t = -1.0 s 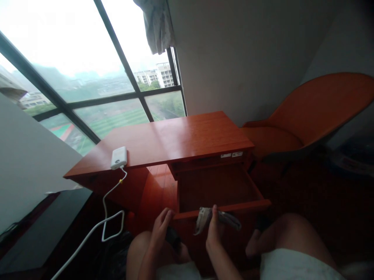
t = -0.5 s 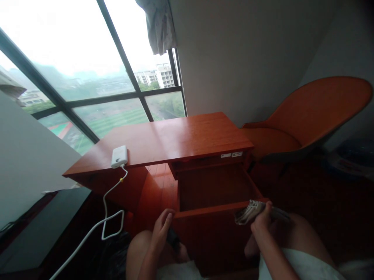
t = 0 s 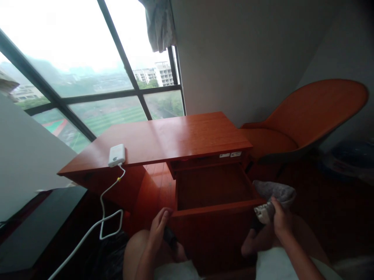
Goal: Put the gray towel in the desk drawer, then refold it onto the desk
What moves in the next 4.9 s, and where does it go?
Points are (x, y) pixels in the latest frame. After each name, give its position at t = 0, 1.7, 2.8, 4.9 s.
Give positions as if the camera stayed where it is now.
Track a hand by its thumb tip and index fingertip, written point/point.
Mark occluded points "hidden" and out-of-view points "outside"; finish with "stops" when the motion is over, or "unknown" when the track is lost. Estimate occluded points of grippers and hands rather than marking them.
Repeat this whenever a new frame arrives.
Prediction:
gray patterned towel: (273, 199) (184, 221) (257, 218) (252, 208)
red wooden desk drawer: (215, 191) (215, 191) (218, 191) (212, 175)
left hand: (168, 211)/(172, 213) (144, 211)/(155, 209) (179, 209)/(177, 214) (183, 188)/(173, 180)
right hand: (273, 199)/(271, 200) (181, 248)/(169, 229) (250, 209)/(251, 210) (260, 207)/(257, 205)

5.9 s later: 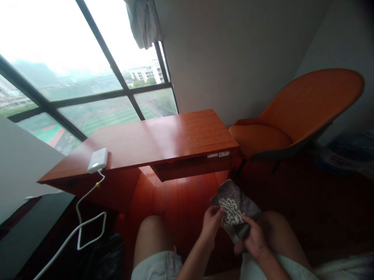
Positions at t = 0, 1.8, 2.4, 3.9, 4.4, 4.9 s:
gray patterned towel: (235, 210) (227, 217) (218, 222) (214, 236) (224, 235) (223, 230)
left hand: (224, 208)/(223, 210) (216, 220)/(218, 216) (203, 218)/(203, 212) (206, 220)/(202, 206) (204, 220)/(212, 219) (208, 226)/(206, 220)
right hand: (239, 215)/(236, 211) (239, 217)/(236, 215) (231, 226)/(233, 224) (228, 216)/(223, 208) (234, 220)/(232, 207) (237, 221)/(236, 205)

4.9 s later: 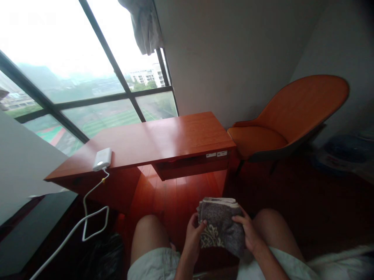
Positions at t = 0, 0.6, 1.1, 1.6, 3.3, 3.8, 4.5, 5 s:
gray patterned towel: (221, 226) (200, 184) (181, 132) (192, 141) (194, 141) (192, 141) stops
left hand: (206, 221)/(205, 216) (196, 176)/(194, 173) (180, 124)/(179, 120) (180, 143)/(173, 138) (187, 134)/(186, 127) (182, 143)/(182, 139) (196, 145)/(193, 137) (202, 139)/(201, 133)
right hand: (234, 216)/(233, 202) (223, 218)/(223, 215) (220, 226)/(216, 221) (221, 229)/(216, 225) (221, 235)/(214, 230) (221, 236)/(214, 231) (221, 237)/(215, 232) (220, 240)/(214, 235)

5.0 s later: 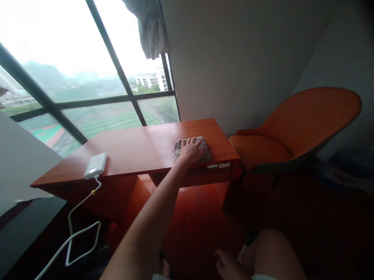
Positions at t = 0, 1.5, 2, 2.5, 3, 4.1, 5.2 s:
left hand: (205, 149)/(204, 142) (209, 257)/(210, 240) (215, 253)/(218, 254) (215, 253)/(218, 253) (212, 255)/(214, 262) (211, 257)/(214, 263) (209, 257)/(214, 262)
right hand: (221, 265)/(214, 258) (211, 252)/(207, 247) (213, 250)/(210, 249) (212, 252)/(210, 251) (212, 249)/(212, 254) (212, 252)/(214, 258) (212, 253)/(211, 255)

